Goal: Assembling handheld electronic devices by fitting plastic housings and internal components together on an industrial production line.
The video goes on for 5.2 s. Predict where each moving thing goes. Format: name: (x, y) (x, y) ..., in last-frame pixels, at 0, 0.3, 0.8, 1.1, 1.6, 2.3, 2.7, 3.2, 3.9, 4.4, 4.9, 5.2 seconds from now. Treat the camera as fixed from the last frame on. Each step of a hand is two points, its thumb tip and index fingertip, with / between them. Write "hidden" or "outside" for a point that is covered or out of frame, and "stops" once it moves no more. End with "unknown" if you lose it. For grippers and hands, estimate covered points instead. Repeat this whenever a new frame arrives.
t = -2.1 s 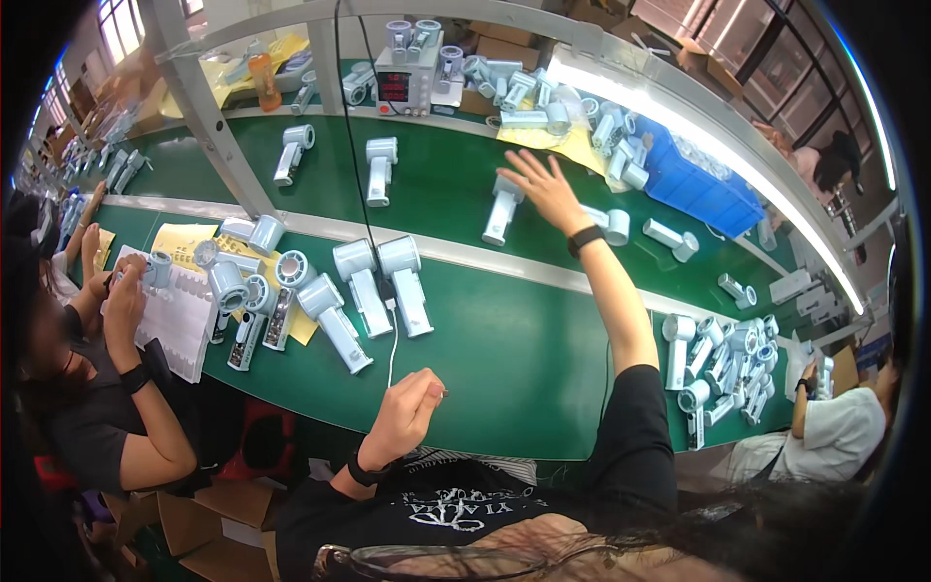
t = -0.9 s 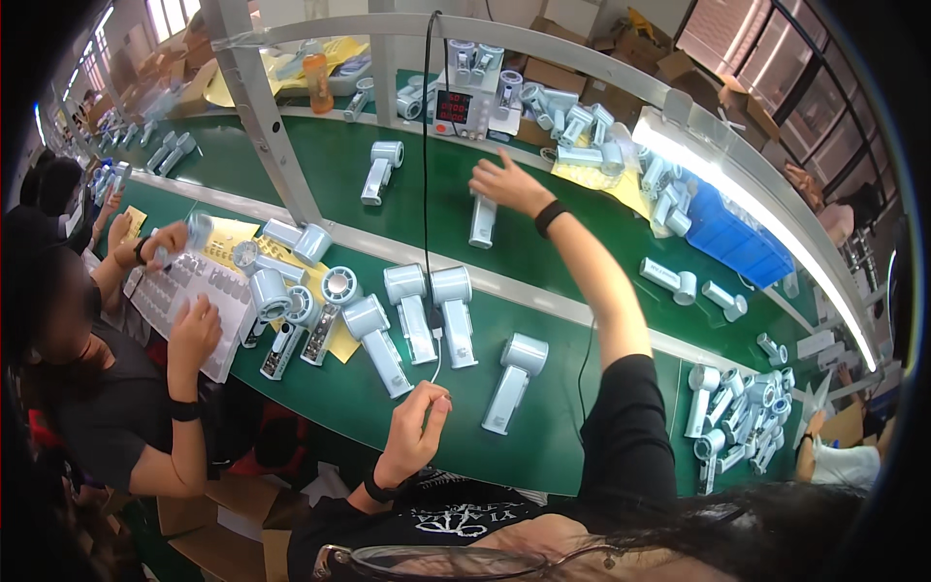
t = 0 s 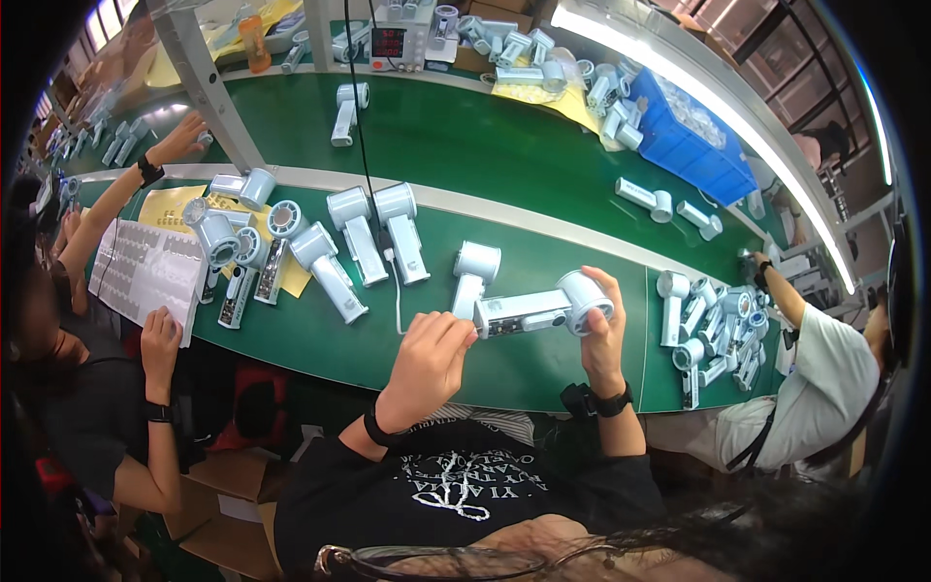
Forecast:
light blue handheld fan: (544, 308) (557, 318) (538, 327) (538, 343) (709, 418) (593, 169) (662, 197) stops
light blue handheld fan: (348, 113) (348, 113) (348, 113) (348, 113) (348, 113) (348, 113) (348, 113) (486, 130) (569, 332) (561, 339) (547, 341) (546, 356)
white charging cable: (399, 303) (393, 300) (393, 292) (396, 296) (387, 296) (390, 291) (385, 289) (386, 286) (417, 314) (409, 310) (405, 301) (406, 303)
left hand: (468, 335)/(468, 333) (462, 341)/(457, 342) (437, 330)/(430, 337) (441, 336)/(434, 347) (398, 327)/(399, 345) (421, 328)/(418, 352) (418, 320)/(415, 342) (409, 317)/(416, 332) (498, 353)/(495, 357) (482, 358)/(477, 357) (460, 349)/(457, 352) (458, 354)/(454, 361)
right hand: (595, 310)/(586, 268) (573, 313)/(578, 277) (541, 347)/(577, 278) (524, 370)/(597, 297) (761, 432)/(777, 336) (610, 162)/(631, 155) (501, 117)/(485, 96) (520, 158)/(511, 121) (627, 323)/(608, 301) (611, 331)/(603, 309) (583, 349)/(593, 301) (544, 391)/(611, 290)

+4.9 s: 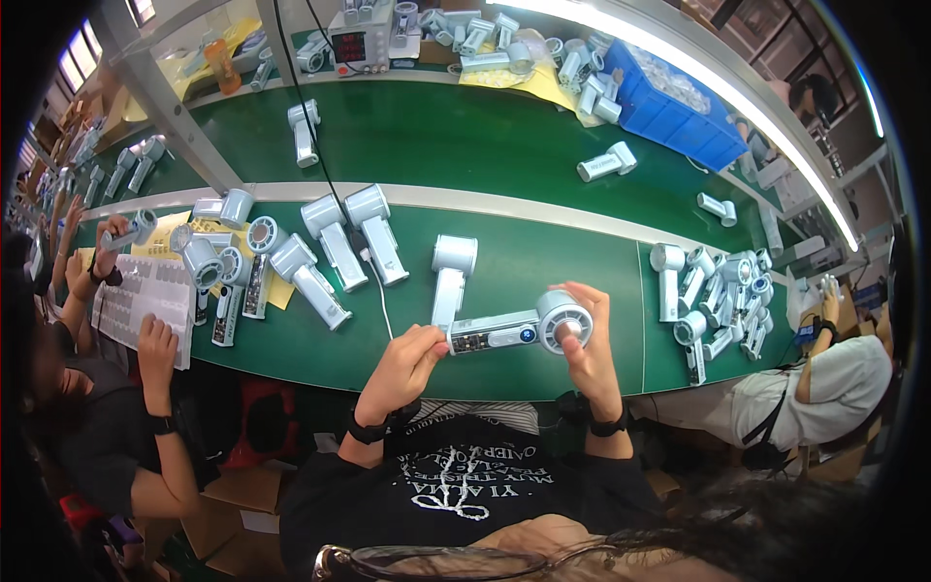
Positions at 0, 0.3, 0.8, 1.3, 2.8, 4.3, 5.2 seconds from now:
light blue handheld fan: (521, 329) (524, 345) (549, 359) (722, 407) (632, 181) stops
light blue handheld fan: (303, 131) (303, 131) (303, 131) (303, 131) (403, 118) (519, 311) (504, 345)
white charging cable: (383, 301) (384, 303) (384, 304) (371, 297) (362, 280) (375, 312) (377, 302)
left hand: (442, 344)/(440, 348) (441, 349)/(439, 357) (408, 337)/(409, 355) (401, 324)/(403, 342) (410, 309)/(409, 307) (442, 345)/(443, 340) (424, 347)/(419, 360)
right hand: (566, 334)/(576, 282) (530, 380)/(589, 268) (575, 382)/(678, 315) (770, 436)/(815, 316) (460, 114)/(484, 95) (558, 300)/(577, 268) (514, 367)/(565, 313)

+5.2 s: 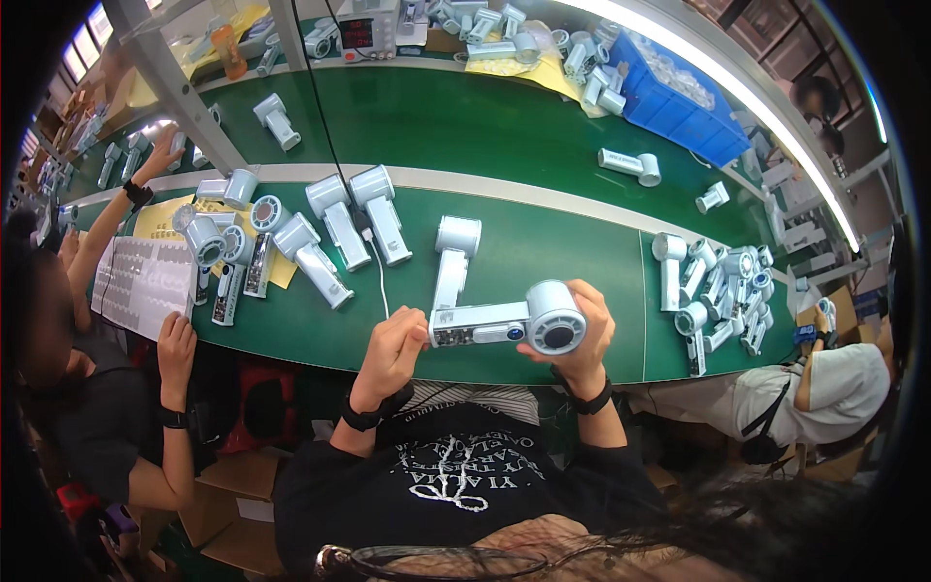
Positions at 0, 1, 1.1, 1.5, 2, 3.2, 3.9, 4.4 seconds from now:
light blue handheld fan: (454, 258) (454, 258) (454, 258) (454, 258) (454, 258) (510, 282) (497, 298) (503, 326)
light blue handheld fan: (509, 322) (691, 361) (740, 370) (599, 146) (616, 138) stops
white charging cable: (383, 279) (368, 273) (367, 275) (366, 272) (366, 271) (373, 280) (374, 279) (379, 276)
left hand: (428, 325)/(422, 340) (393, 317)/(391, 331) (400, 313)/(399, 327) (392, 306)/(394, 320) (390, 310)/(392, 318) (444, 319)/(443, 313) (430, 318)/(426, 325) (427, 317)/(424, 333)
right hand: (518, 349)/(570, 296) (741, 376)/(781, 298) (745, 370)/(804, 297) (627, 151)/(631, 123) (503, 177)/(506, 127) (532, 287)/(556, 239) (521, 330)/(558, 253) (509, 360)/(556, 298)

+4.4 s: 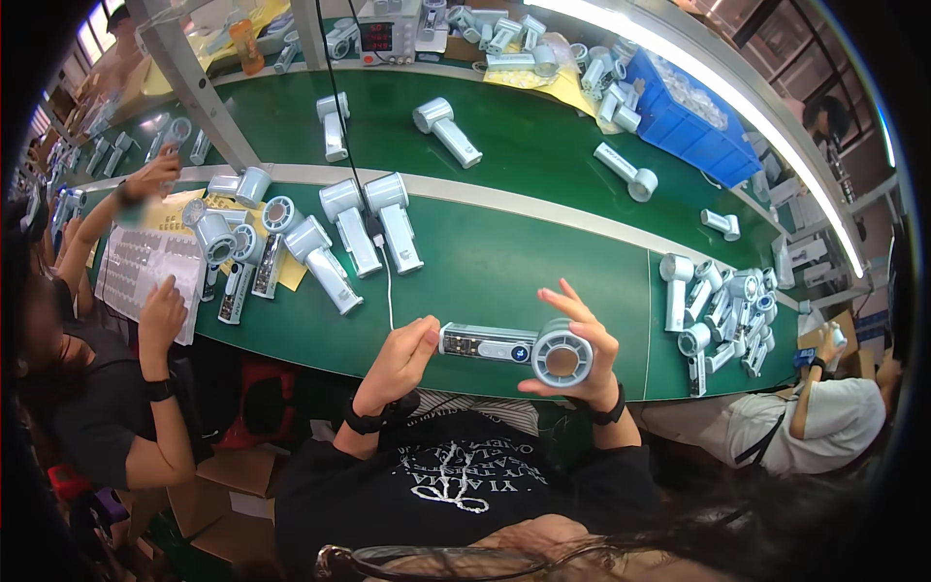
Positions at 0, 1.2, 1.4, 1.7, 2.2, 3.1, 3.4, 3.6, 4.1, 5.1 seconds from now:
light blue handheld fan: (518, 349) (574, 140) (608, 151) (686, 181) stops
light blue handheld fan: (447, 131) (447, 131) (447, 131) (485, 133) (504, 291) (543, 300) (552, 345) (552, 363) (741, 382) (643, 178)
white charging cable: (390, 287) (382, 284) (382, 285) (381, 287) (400, 301) (409, 295) (415, 303) (427, 305) (383, 310) (393, 297)
left hand: (436, 330)/(431, 345) (416, 322)/(415, 336) (422, 320)/(420, 333) (426, 329)/(426, 333) (490, 339)/(483, 335) (466, 346)/(465, 338) (459, 363)/(464, 366) (466, 375)/(469, 376) (443, 356)/(446, 364) (438, 334)/(442, 348)
right hand: (516, 376)/(567, 319) (552, 159)/(572, 139) (512, 161)/(527, 136) (509, 169)/(522, 163) (517, 288)/(502, 278) (486, 346)/(548, 297) (564, 382)/(632, 299) (544, 393)/(602, 325) (751, 378)/(744, 302) (664, 193)/(640, 190)

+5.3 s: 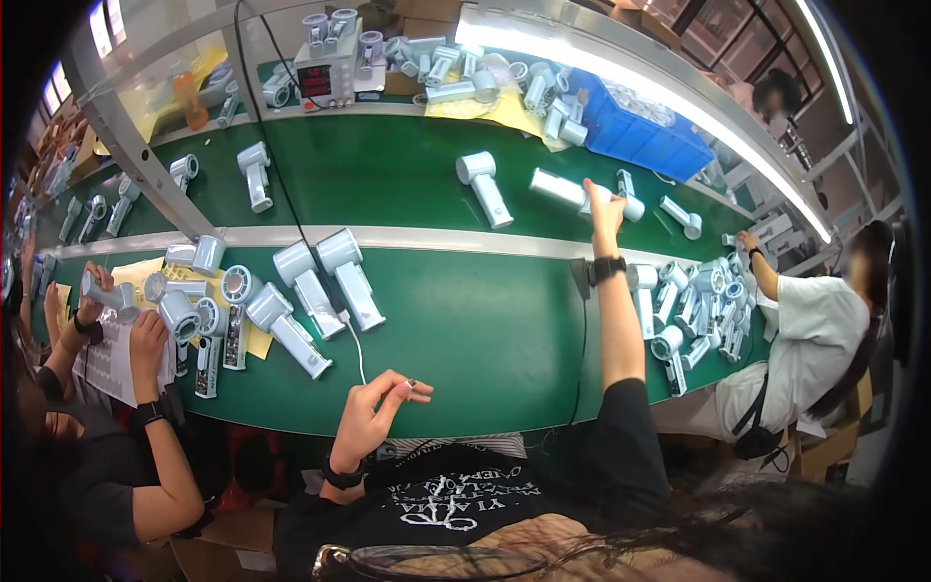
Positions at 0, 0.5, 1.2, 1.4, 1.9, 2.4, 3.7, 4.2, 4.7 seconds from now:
light blue handheld fan: (570, 192) (558, 197) (593, 223) (593, 223) (593, 223) (593, 223) hidden hidden hidden
light blue handheld fan: (484, 188) (484, 188) (505, 192) (487, 256) (488, 346) (502, 335) (561, 418) (744, 399) (460, 223)
white charging cable: (359, 349) (349, 350) (350, 355) (356, 351) (373, 361) (368, 355) (388, 363) (355, 356) (356, 355)
left hand: (403, 383)/(411, 395) (396, 383)/(405, 393) (401, 391)/(408, 398) (419, 382)/(424, 384) (463, 382)/(460, 381) (447, 383)/(447, 381) (441, 429)/(438, 432) (423, 399)/(417, 409) (432, 406)/(425, 410)
right hand: (588, 182)/(602, 193) (530, 194)/(533, 177) (511, 202)/(524, 184) (492, 239)/(488, 227) (498, 311)/(477, 294) (476, 331)/(488, 297) (596, 465)/(638, 392) (756, 411)/(770, 326) (528, 178)/(559, 166)

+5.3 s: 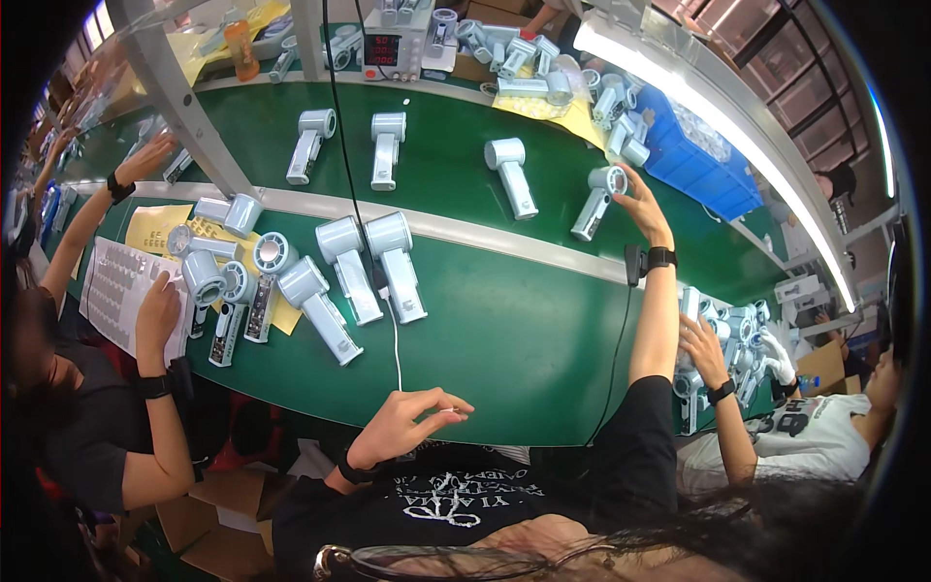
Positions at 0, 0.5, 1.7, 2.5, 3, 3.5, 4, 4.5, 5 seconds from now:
light blue handheld fan: (599, 201) (716, 280) stops
light blue handheld fan: (511, 176) (511, 176) (566, 355) (541, 345) (517, 348) (529, 346) (413, 299) (374, 294) (389, 319)
light blue handheld fan: (386, 148) (386, 148) (386, 148) (386, 148) (386, 148) (386, 148) (386, 148) (386, 148) (574, 212)
light blue handheld fan: (310, 144) (310, 144) (310, 144) (310, 144) (310, 144) (310, 144) (310, 144) (481, 261) (485, 293)
white charging cable: (396, 346) (391, 347) (410, 357) (389, 355) (392, 356) (395, 356) (393, 359) (390, 361) (393, 377)
left hand: (455, 416)/(448, 418) (457, 419)/(454, 417) (507, 396)/(504, 389) (475, 385)/(473, 386) (482, 382)/(477, 387) (478, 385)/(476, 387) (399, 372)/(397, 373) (356, 368)/(361, 367) (370, 380)/(374, 382)
right hand: (612, 196)/(614, 166) (577, 179)/(584, 151) (554, 328)/(536, 318) (509, 328)/(530, 315) (501, 316)/(496, 316) (505, 328)/(526, 318) (463, 236)/(486, 206) (473, 291)/(492, 246) (558, 218)/(580, 192)

